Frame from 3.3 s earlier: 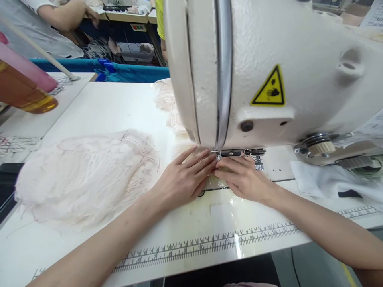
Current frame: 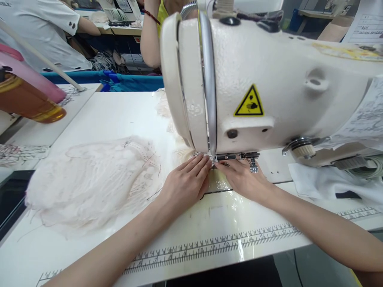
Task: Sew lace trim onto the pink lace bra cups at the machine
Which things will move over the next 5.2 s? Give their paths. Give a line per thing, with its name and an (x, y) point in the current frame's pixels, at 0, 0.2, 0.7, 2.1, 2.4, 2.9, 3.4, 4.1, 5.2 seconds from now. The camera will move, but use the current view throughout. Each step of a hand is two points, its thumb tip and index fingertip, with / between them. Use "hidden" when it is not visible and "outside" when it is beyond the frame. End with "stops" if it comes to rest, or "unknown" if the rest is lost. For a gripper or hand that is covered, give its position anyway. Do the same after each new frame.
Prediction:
pink lace bra cup: hidden hidden hidden outside (215, 215) (216, 201) (216, 195) (205, 182) (196, 181)
left hand: (209, 175)/(213, 164) (209, 175)/(214, 162) (210, 174)/(213, 162) (203, 285)/(210, 284) (218, 179)/(223, 173) (212, 168)/(213, 166) (221, 183)/(222, 170) (210, 176)/(216, 163) (195, 217)/(203, 213)
right hand: (232, 171)/(219, 164) (231, 170)/(218, 162) (232, 167)/(222, 164) (233, 165)/(225, 164) (234, 162)/(224, 162) (227, 177)/(227, 176) (225, 176)/(224, 173) (222, 177)/(220, 165) (236, 175)/(219, 174)

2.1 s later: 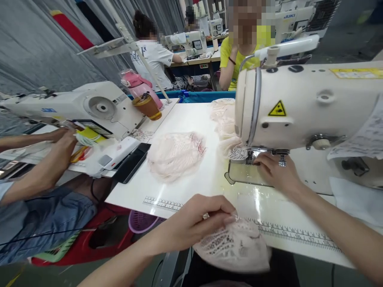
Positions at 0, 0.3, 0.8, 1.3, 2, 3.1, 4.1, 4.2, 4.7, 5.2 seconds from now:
pink lace bra cup: (235, 246) (242, 197) (244, 185) (245, 181) (237, 170) (232, 166) (238, 163) (238, 163) (238, 162) (238, 159)
left hand: (232, 214)/(236, 222) (249, 168)/(253, 166) (245, 160)/(246, 159) (251, 172)/(253, 163) (243, 166)/(249, 158) (228, 190)/(234, 189) (239, 167)/(250, 163) (238, 168)/(250, 162) (236, 169)/(250, 160) (242, 170)/(251, 161)
right hand: (264, 162)/(256, 161) (264, 159)/(256, 158) (256, 169)/(257, 168) (255, 168)/(254, 167) (253, 169)/(252, 161) (265, 171)/(250, 166) unknown

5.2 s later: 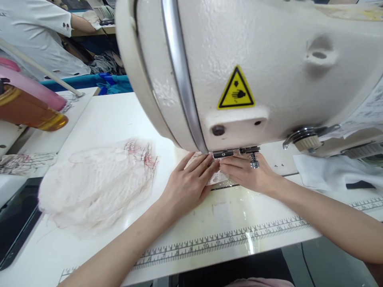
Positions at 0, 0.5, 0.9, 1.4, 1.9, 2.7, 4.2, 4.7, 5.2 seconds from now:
pink lace bra cup: (203, 166) (200, 162) (196, 160) (194, 158) (192, 157) (186, 152) (195, 164) stops
left hand: (211, 178)/(220, 163) (212, 177)/(222, 165) (206, 176)/(217, 165) (206, 176)/(214, 163) (209, 176)/(213, 161) (212, 174)/(216, 160) (207, 177)/(205, 185) (214, 186)/(218, 166) (203, 181)/(215, 163)
right hand: (229, 166)/(225, 170) (231, 165)/(223, 169) (227, 169)/(216, 172) (225, 170)/(215, 174) (229, 167)/(219, 171) (228, 160)/(222, 163) (222, 181)/(218, 185) (221, 185)/(217, 190) (216, 189)/(214, 191)

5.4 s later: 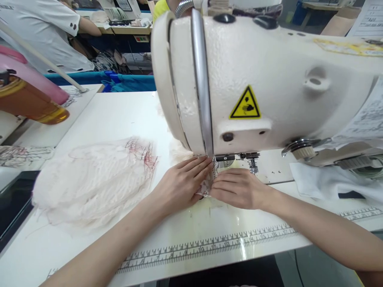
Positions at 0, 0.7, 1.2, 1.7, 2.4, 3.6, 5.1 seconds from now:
pink lace bra cup: (195, 166) (197, 164) (195, 163) (189, 161) (187, 157) (182, 153) (183, 151)
left hand: (202, 184)/(214, 166) (209, 183)/(214, 163) (211, 184)/(217, 164) (213, 184)/(220, 174) (208, 175)/(211, 174) (210, 178)/(216, 164) (210, 175)/(214, 162)
right hand: (215, 190)/(213, 194) (225, 178)/(219, 185) (228, 171)/(229, 176) (229, 172)/(223, 174) (224, 176)/(216, 180) (227, 166)/(219, 159) (222, 175)/(216, 164)

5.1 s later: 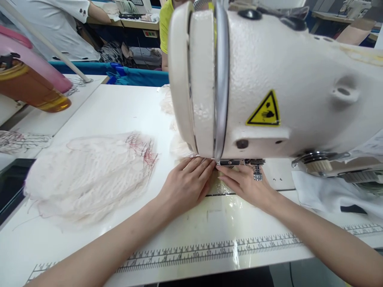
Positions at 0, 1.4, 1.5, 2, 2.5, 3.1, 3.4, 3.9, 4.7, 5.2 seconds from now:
pink lace bra cup: (187, 151) (196, 144) (180, 144) stops
left hand: (211, 178)/(216, 165) (197, 141)/(201, 138) (186, 142)/(196, 136) (101, 180)/(107, 163) (103, 164)/(111, 167) (101, 159)/(109, 167) (93, 160)/(103, 167) (79, 135)/(85, 141) (119, 172)/(116, 150) (134, 172)/(123, 148)
right hand: (223, 179)/(218, 167) (233, 169)/(229, 169) (232, 170)/(230, 171) (234, 174)/(225, 165) (229, 171)/(224, 162) stops

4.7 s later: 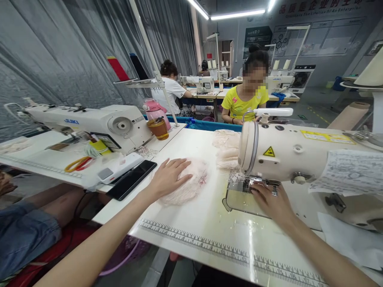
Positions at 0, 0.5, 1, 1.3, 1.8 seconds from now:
left hand: (192, 174)/(191, 163) (196, 177)/(193, 162) (198, 179)/(196, 179) (197, 173)/(195, 177) (196, 171)/(194, 177)

